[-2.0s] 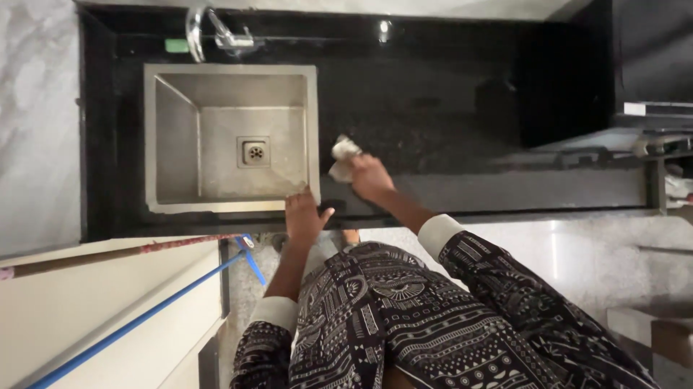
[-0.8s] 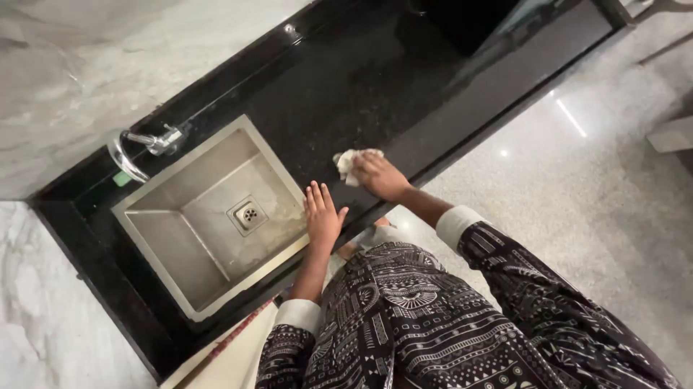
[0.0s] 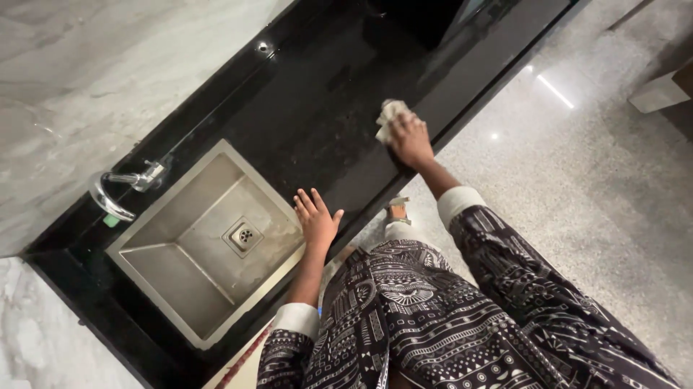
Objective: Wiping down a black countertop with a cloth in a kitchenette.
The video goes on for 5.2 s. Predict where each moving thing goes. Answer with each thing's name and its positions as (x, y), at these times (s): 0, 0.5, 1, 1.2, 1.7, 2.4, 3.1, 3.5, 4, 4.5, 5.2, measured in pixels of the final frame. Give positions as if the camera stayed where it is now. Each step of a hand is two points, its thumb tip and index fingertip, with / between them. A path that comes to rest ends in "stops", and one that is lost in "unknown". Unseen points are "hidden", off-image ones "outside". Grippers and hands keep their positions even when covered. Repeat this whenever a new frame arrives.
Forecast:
crumpled off-white cloth: (391, 120) (357, 164) (365, 152) (377, 128) (352, 166) (311, 150) (341, 117) (332, 168) (357, 159) (374, 166) (377, 138)
left hand: (340, 214)/(313, 191) (346, 205)/(314, 185) (348, 201)/(313, 181) (350, 199)/(314, 181) (349, 199)/(313, 180) (344, 203)/(309, 181) (341, 206)/(306, 184) (343, 206)/(308, 185) (346, 195)/(309, 179) (351, 192)/(312, 182) (343, 196)/(304, 188)
right hand: (385, 143)/(387, 123) (369, 178)/(366, 165) (374, 169)/(370, 144) (390, 142)/(387, 134) (368, 172)/(361, 162) (327, 162)/(320, 150) (347, 135)/(342, 124) (349, 172)/(340, 164) (369, 169)/(364, 155) (386, 176)/(379, 162) (385, 151)/(379, 141)

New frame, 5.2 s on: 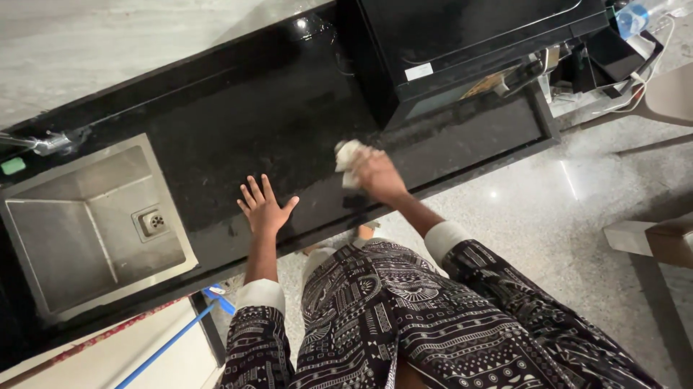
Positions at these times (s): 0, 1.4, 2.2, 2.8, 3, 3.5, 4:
crumpled off-white cloth: (350, 161) (340, 173) (300, 191) (301, 193) (358, 113) (293, 153) (298, 135)
left hand: (297, 200)/(264, 176) (277, 198)/(259, 176) (286, 202)/(269, 177) stops
right hand: (351, 176)/(351, 165) (343, 197)/(347, 173) (311, 203)/(308, 194) (313, 200)/(304, 189) (359, 130)/(362, 114) (305, 157)/(301, 155) (311, 142)/(305, 135)

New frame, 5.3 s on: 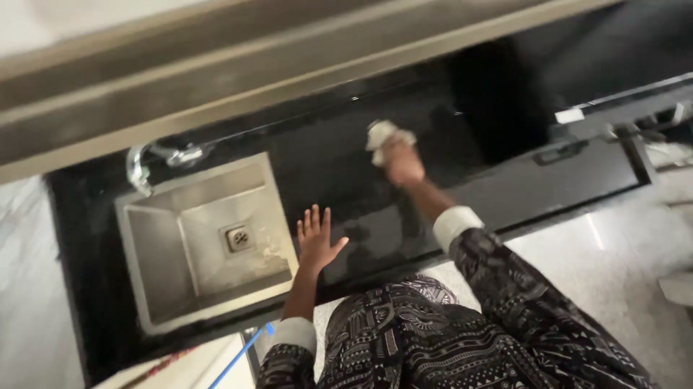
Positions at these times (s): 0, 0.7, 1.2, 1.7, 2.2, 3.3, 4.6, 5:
crumpled off-white cloth: (383, 140) (456, 195) (511, 191) (522, 184) (468, 200) (457, 185) (477, 188) (530, 169)
left hand: (347, 240)/(329, 208) (387, 245)/(380, 214) (426, 255)/(418, 216) (429, 255)/(415, 217) (429, 251)/(420, 213) (418, 247)/(415, 205) (439, 246)/(423, 204) (440, 246)/(423, 204)
right hand: (398, 164)/(388, 147) (458, 208)/(459, 197) (501, 209)/(508, 194) (515, 200)/(518, 188) (477, 213)/(473, 208) (456, 197)/(458, 187) (476, 202)/(479, 187) (517, 184)/(527, 165)

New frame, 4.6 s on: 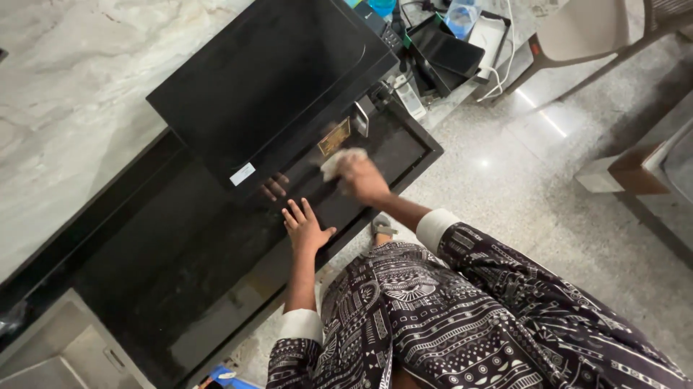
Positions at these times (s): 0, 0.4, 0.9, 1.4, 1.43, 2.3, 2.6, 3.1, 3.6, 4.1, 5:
crumpled off-white cloth: (339, 165) (379, 128) (389, 140) (403, 138) (402, 137) (360, 183) (396, 144) (391, 146) (378, 150) (365, 138) (358, 128)
left hand: (334, 231)/(303, 200) (333, 231)/(303, 199) (332, 226)/(300, 199) (330, 226)/(304, 196) (330, 226)/(304, 196) (333, 221)/(309, 191) (330, 223)/(306, 193) (329, 222)/(304, 191) (328, 217)/(305, 189) (337, 209)/(314, 185) (346, 210)/(322, 189)
right hand: (344, 178)/(340, 163) (375, 145)/(374, 125) (396, 155)/(392, 144) (404, 150)/(408, 145) (404, 149)/(409, 143) (369, 196)/(367, 186) (397, 158)/(397, 151) (386, 164)/(393, 149) (386, 162)/(386, 146) (374, 143)/(370, 125) (366, 122)/(371, 119)

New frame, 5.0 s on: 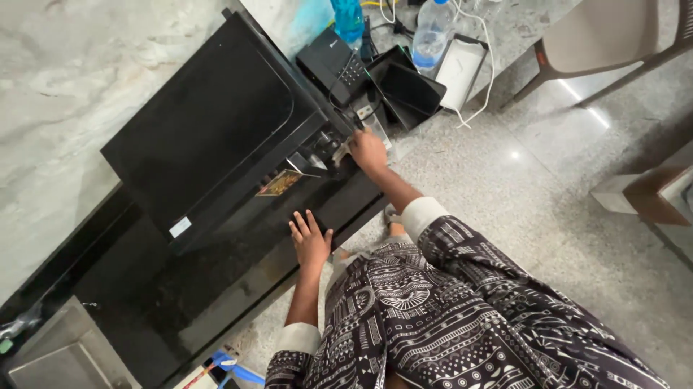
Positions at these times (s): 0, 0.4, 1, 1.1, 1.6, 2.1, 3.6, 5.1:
crumpled off-white cloth: (343, 151) (352, 160) (355, 174) (343, 160) (364, 185) (356, 182) (329, 124) (367, 194)
left hand: (331, 232)/(308, 211) (331, 231)/(307, 211) (331, 233)/(307, 212) (331, 234)/(308, 211) (348, 227)/(329, 201) (355, 235)/(346, 210) (364, 238)/(354, 214) (362, 242)/(354, 214)
right hand: (351, 145)/(357, 142) (363, 159)/(367, 155) (361, 173)/(357, 162) (355, 161)/(349, 150) (372, 184)/(368, 169) (365, 182)/(362, 170) (334, 128)/(329, 116) (375, 188)/(377, 180)

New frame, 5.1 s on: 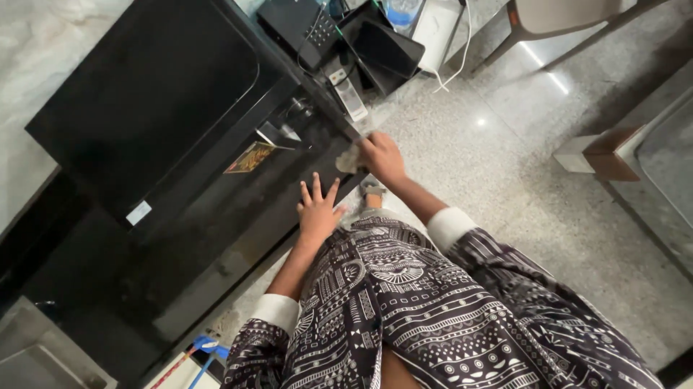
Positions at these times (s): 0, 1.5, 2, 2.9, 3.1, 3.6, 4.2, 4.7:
crumpled off-white cloth: (350, 159) (350, 139) (348, 143) (308, 180) (317, 159) (297, 183) (286, 192) (316, 141)
left hand: (346, 209)/(337, 181) (263, 228)/(242, 207) (264, 228)/(244, 207) (269, 230)/(249, 210) (271, 230)/(251, 211) (272, 229)/(251, 210) (281, 227)/(260, 207) (243, 245)/(216, 236)
right hand: (358, 153)/(360, 144) (357, 140)/(360, 128) (353, 144)/(352, 138) (314, 179)/(310, 170) (322, 162)/(320, 155) (309, 183)/(299, 175) (298, 194)/(286, 180) (320, 156)/(319, 133)

